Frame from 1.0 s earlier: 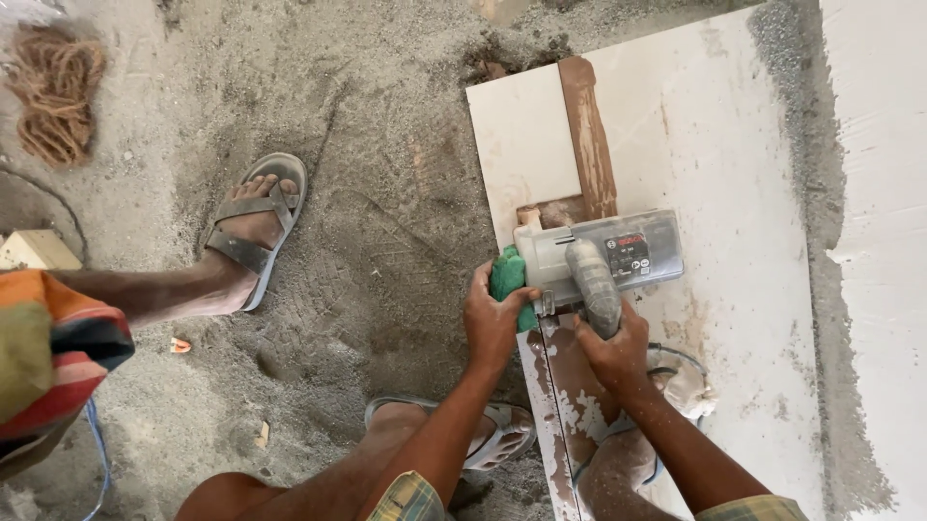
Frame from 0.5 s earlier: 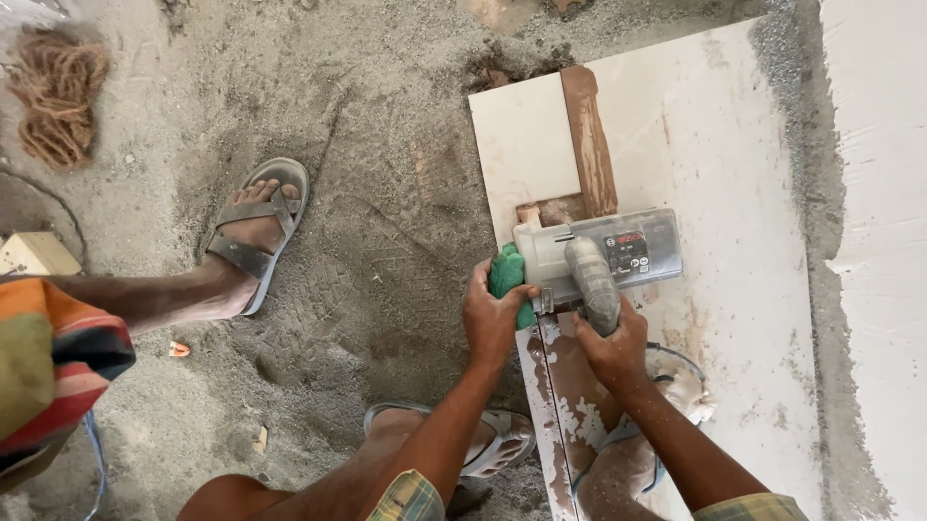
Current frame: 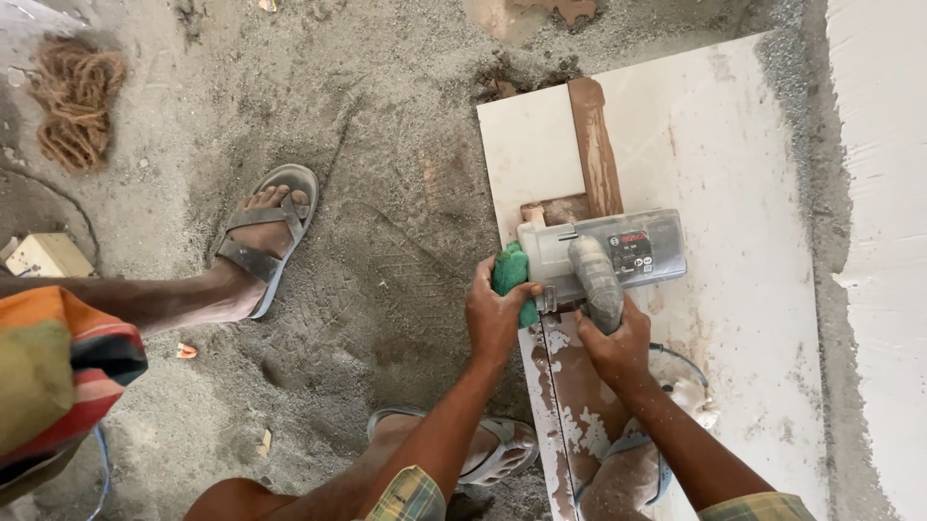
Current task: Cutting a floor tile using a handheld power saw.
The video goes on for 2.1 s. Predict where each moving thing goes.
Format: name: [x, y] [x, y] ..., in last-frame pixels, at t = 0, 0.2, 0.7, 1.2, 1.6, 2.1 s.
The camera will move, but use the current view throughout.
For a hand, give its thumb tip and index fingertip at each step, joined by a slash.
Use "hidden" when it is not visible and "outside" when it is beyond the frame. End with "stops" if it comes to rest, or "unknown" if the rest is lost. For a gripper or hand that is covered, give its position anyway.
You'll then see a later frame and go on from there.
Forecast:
grey Bosch handheld power saw: [601, 259] [600, 256] [598, 244] [595, 232] [595, 223] [594, 212]
green sponge: [511, 269] [511, 265] [508, 255] [505, 244] [504, 237] [503, 226]
left hand: [542, 284]/[504, 262] [544, 280]/[502, 257] [539, 269]/[495, 243] [536, 257]/[496, 234] [535, 250]/[494, 226] [535, 238]/[493, 217]
right hand: [580, 314]/[590, 300] [580, 311]/[589, 293] [577, 297]/[587, 281] [574, 285]/[583, 268] [574, 276]/[585, 258] [574, 266]/[583, 254]

